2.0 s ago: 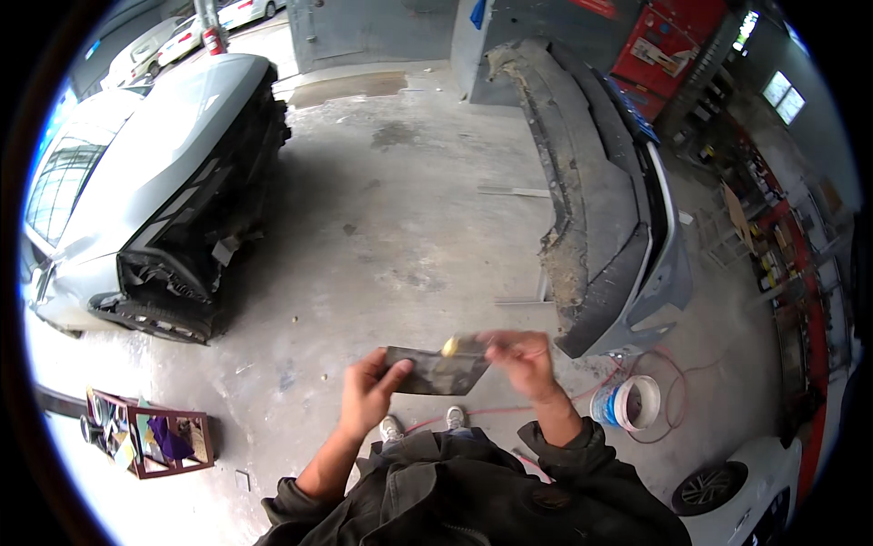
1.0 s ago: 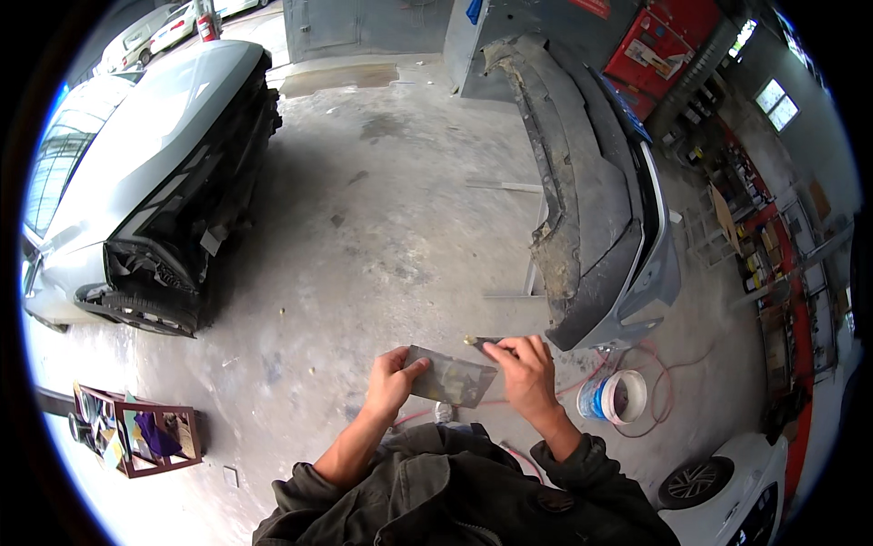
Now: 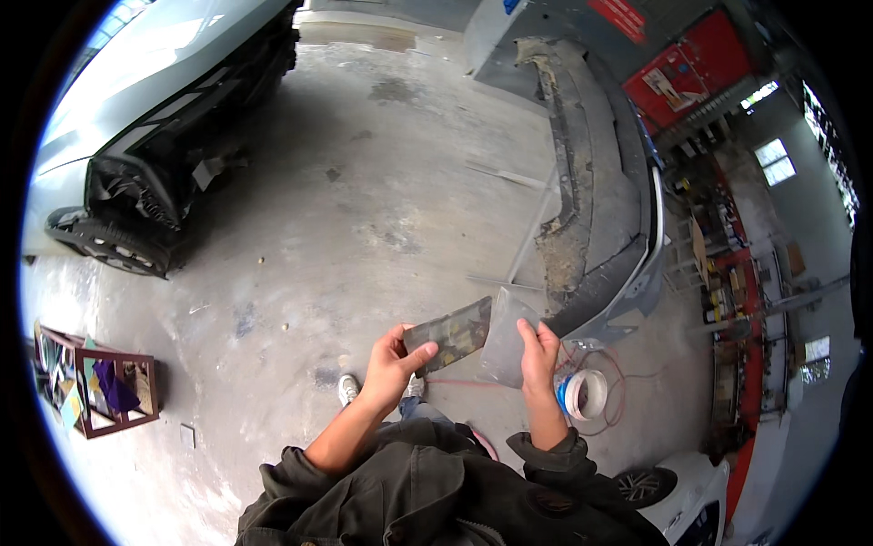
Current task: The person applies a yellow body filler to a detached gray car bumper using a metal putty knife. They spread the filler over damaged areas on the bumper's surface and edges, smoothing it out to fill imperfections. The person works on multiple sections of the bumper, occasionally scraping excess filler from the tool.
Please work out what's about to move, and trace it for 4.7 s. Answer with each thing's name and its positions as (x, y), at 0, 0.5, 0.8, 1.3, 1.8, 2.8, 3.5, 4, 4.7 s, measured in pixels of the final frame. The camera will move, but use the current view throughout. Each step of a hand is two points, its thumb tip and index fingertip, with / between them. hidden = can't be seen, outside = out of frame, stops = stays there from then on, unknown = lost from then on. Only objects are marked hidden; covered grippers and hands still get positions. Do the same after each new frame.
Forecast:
metal putty scraper blade: (449, 336) (466, 402) (471, 440) (507, 513) (527, 533) (533, 517) (497, 545) (540, 534) (562, 508)
metal putty scraper blade: (513, 336) (520, 386) (504, 442) (531, 522) outside outside outside outside outside
left hand: (434, 345)/(432, 334) (452, 428)/(466, 416) (483, 449)/(486, 445) (510, 513)/(512, 505) (521, 542)/(517, 535) (529, 523)/(538, 504) (502, 545)/(506, 536) (551, 527)/(539, 519) (578, 496)/(570, 494)
right hand: (521, 320)/(530, 343) (525, 372)/(524, 369) (512, 433)/(516, 427) (544, 514)/(537, 519) outside outside/(521, 544) outside outside outside

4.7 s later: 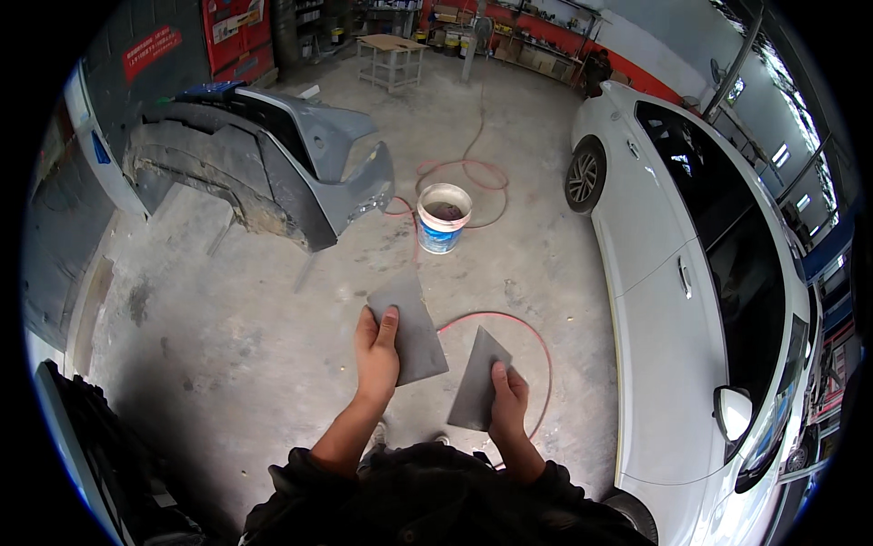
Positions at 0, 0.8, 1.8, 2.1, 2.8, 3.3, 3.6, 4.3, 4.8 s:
metal putty scraper blade: (408, 328) (458, 352) (467, 354) (440, 330) (449, 340) (443, 328) (440, 317) (461, 367) (488, 365)
metal putty scraper blade: (479, 379) (490, 417) (495, 410) (483, 397) (504, 345) (460, 386) (473, 365) (507, 355) (509, 395)
left hand: (393, 308)/(398, 312) (451, 331)/(442, 332) (463, 341)/(449, 344) (438, 317)/(429, 323) (439, 323)/(440, 318) (434, 311)/(432, 307) (432, 316)/(424, 307) (461, 370)/(456, 359) (480, 342)/(482, 349)
right hand: (497, 364)/(483, 370) (461, 395)/(451, 418) (464, 386)/(457, 406) (469, 381)/(454, 398) (521, 349)/(508, 341) (468, 376)/(472, 388) (491, 356)/(481, 357) (524, 346)/(519, 342) (514, 401)/(512, 406)

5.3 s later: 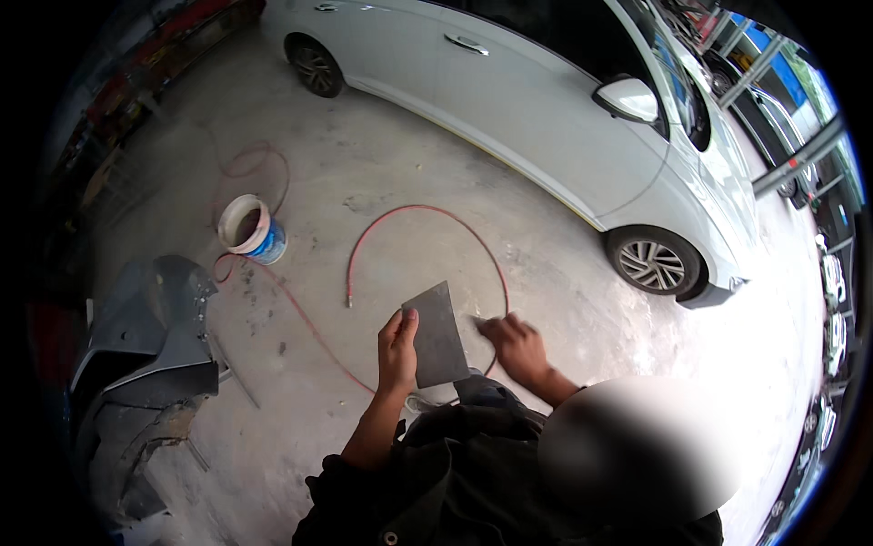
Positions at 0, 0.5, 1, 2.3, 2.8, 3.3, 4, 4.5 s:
metal putty scraper blade: (435, 336) (404, 344) (345, 265) (270, 69) (248, 54) (245, 39) (217, 39) (211, 39)
metal putty scraper blade: (486, 328) (476, 320) (360, 244) (284, 59) (261, 41) (256, 31) (222, 30) (214, 29)
left hand: (413, 310)/(415, 332) (382, 320)/(390, 336) (329, 249)/(352, 249) (275, 69)/(275, 73) (252, 52)/(256, 54) (249, 37)/(248, 38) (219, 38)/(218, 39) (210, 37)/(211, 39)
right hand: (497, 342)/(485, 329) (483, 320)/(488, 323) (363, 215)/(347, 232) (281, 58)/(285, 59) (258, 41)/(258, 44) (252, 31)/(253, 33) (220, 30)/(221, 31) (211, 29)/(212, 31)

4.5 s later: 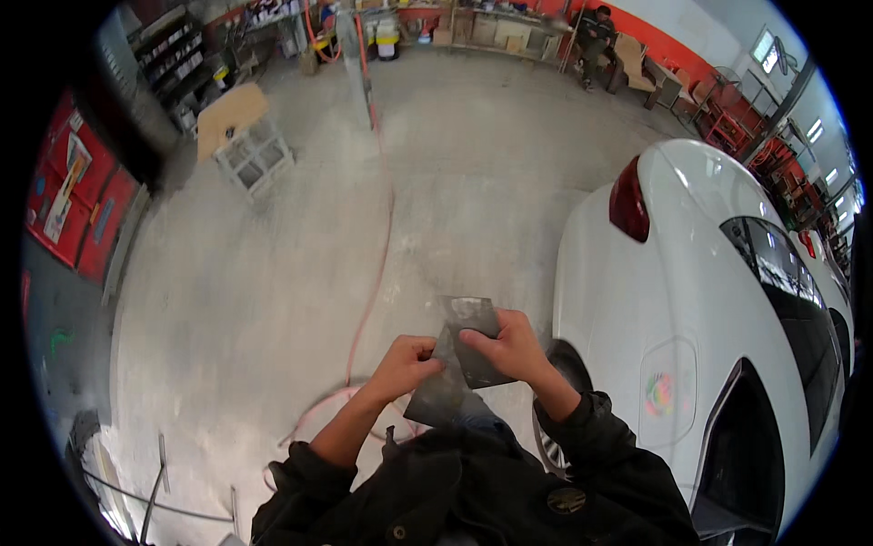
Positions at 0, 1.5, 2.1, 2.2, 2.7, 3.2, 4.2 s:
metal putty scraper blade: (436, 386) (474, 52) (484, 30) (479, 24) (464, 17) (449, 8) outside
metal putty scraper blade: (477, 340) (491, 45) (491, 22) (492, 21) (473, 19) (459, 4) (440, 4)
left hand: (441, 369)/(445, 360) (474, 51)/(481, 52) (484, 25)/(481, 29) (480, 23)/(473, 23) (466, 15)/(463, 18) (442, 4)/(442, 8) outside
right hand: (470, 333)/(472, 325) (486, 41)/(485, 46) (491, 18)/(487, 21) (491, 17)/(487, 20) (472, 17)/(472, 19) (460, 3)/(458, 5) (433, 5)/(430, 4)

